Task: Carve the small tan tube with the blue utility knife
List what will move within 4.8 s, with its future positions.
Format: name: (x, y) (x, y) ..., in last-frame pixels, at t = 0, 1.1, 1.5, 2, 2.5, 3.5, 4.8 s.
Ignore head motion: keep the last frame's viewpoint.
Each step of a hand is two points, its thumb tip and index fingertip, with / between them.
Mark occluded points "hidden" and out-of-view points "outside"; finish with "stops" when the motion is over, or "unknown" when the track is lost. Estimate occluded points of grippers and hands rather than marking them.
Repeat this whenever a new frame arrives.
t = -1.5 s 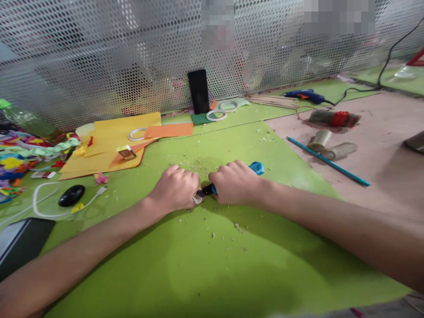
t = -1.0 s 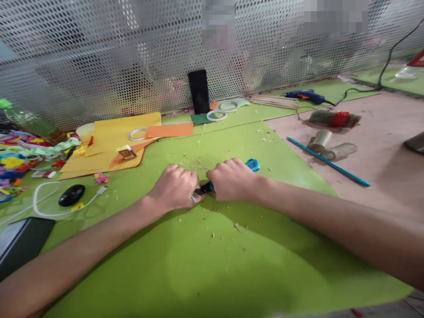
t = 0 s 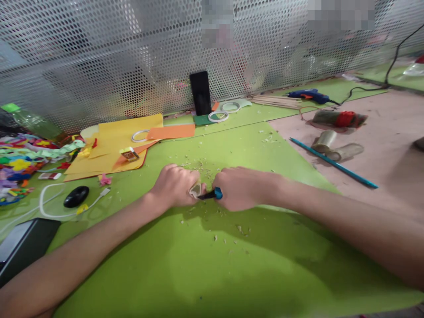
blue utility knife: (219, 193) (231, 181) (232, 180) (230, 178) (228, 176) (229, 178) (234, 186)
left hand: (203, 186)/(190, 186) (201, 194)/(192, 185) (198, 193)/(192, 185) (198, 193)/(192, 186) (201, 195)/(191, 186) (198, 194)/(192, 186) (201, 192)/(193, 186)
right hand: (225, 193)/(227, 196) (220, 187)/(223, 187) (222, 188)/(224, 187) (222, 185)/(221, 185) (219, 182)/(219, 182) (219, 185)/(219, 184) (223, 192)/(221, 190)

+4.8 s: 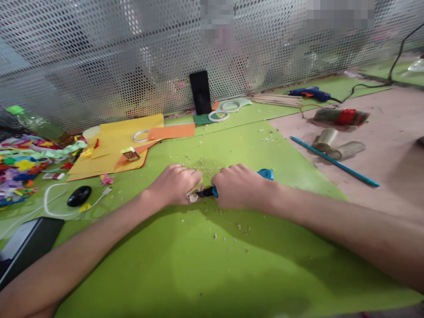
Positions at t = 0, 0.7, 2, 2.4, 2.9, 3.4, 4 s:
blue utility knife: (234, 185) (229, 179) (220, 171) (229, 176) stops
left hand: (201, 191)/(193, 185) (201, 191)/(191, 185) (200, 192)/(199, 189) (197, 203)/(190, 198) (198, 204)/(185, 199) stops
right hand: (223, 191)/(221, 189) (216, 185)/(216, 185) (203, 176)/(206, 175) (200, 211)/(213, 182) (197, 207)/(209, 181) stops

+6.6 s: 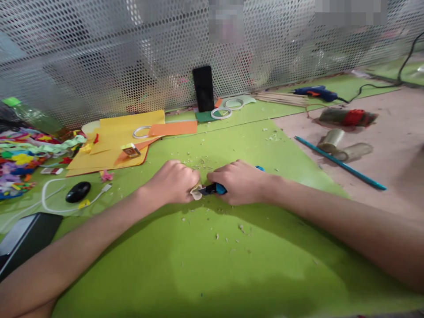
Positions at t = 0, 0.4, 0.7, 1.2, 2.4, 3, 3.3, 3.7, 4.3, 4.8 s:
small tan tube: (196, 192) (197, 193) (197, 192) (195, 190) (198, 169) (198, 171) (199, 172) (198, 174) (199, 171) (202, 182)
blue utility knife: (227, 184) (228, 182) (228, 181) (226, 178) (227, 178) (226, 179) (227, 179) (226, 174) (227, 163) (221, 175)
left hand: (193, 187)/(187, 185) (194, 188)/(188, 185) (193, 187)/(186, 186) (196, 187)/(186, 186) (206, 186)/(204, 165) (198, 188)/(208, 168) (198, 189)/(208, 173) (200, 188)/(205, 173) (206, 185)/(207, 175) (215, 207)/(214, 179)
right hand: (220, 189)/(217, 187) (218, 189)/(220, 191) (220, 188)/(220, 189) (216, 185)/(217, 186) (218, 180)/(219, 180) (220, 181)/(220, 182) (219, 182)/(219, 182) (215, 175)/(218, 172) (206, 172)/(223, 168) (204, 189)/(218, 173)

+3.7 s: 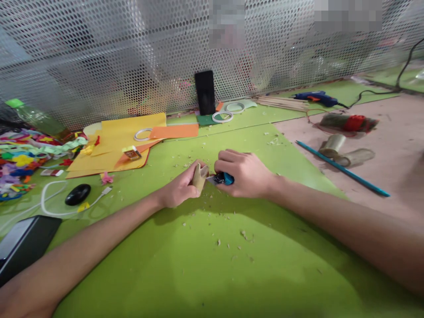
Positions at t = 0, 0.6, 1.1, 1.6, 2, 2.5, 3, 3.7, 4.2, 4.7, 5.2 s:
small tan tube: (199, 178) (200, 176) (203, 187) (202, 179) (200, 180) (201, 179) (202, 178) (200, 176) stops
blue utility knife: (228, 178) (229, 168) (223, 179) (224, 173) (236, 175) (240, 176) (233, 177) (239, 177) (240, 172) stops
left hand: (201, 193)/(207, 177) (207, 189)/(209, 179) (217, 212)/(215, 183) (217, 202)/(213, 184) (215, 202)/(213, 189) (216, 201)/(211, 192) (218, 199)/(214, 189) (217, 196)/(212, 191) stops
right hand: (217, 180)/(220, 176) (208, 177)/(225, 172) (205, 193)/(219, 177) (205, 189)/(220, 171) (205, 192)/(218, 172) (204, 190)/(218, 173) (204, 186)/(221, 176) (204, 183)/(222, 172) (201, 189)/(215, 168) (202, 185)/(219, 174) (201, 186)/(219, 171)

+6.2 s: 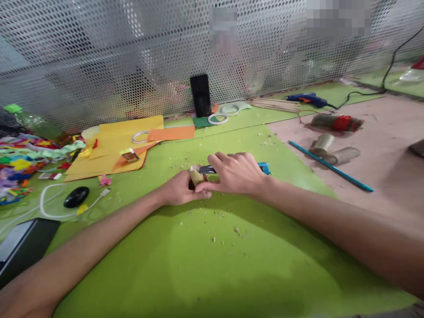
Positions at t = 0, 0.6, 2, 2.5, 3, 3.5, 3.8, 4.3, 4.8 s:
right hand: (198, 188)/(215, 166) (199, 183)/(214, 166) (199, 187)/(214, 175) (198, 187)/(214, 174) (198, 184)/(215, 174) (198, 183)/(215, 175) (198, 183)/(217, 175) (198, 183)/(214, 172) (199, 185)/(219, 178)

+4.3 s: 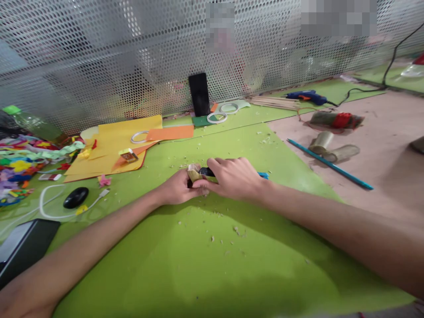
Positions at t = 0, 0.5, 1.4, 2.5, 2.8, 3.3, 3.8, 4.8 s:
blue utility knife: (232, 173) (234, 175) (219, 181) (219, 177) (220, 177) (222, 168) (222, 171) (219, 160)
left hand: (209, 192)/(207, 190) (209, 193)/(204, 191) (207, 192)/(204, 189) (210, 195)/(204, 188) (209, 195)/(204, 187) (202, 195)/(203, 177) (200, 192)/(202, 175) (202, 182)/(200, 171)
right hand: (196, 182)/(212, 172) (197, 185)/(218, 177) (207, 181)/(195, 169) (205, 183)/(203, 176) (208, 182)/(204, 178) (213, 169)/(212, 165) (212, 171)/(215, 171) (211, 163)/(213, 158)

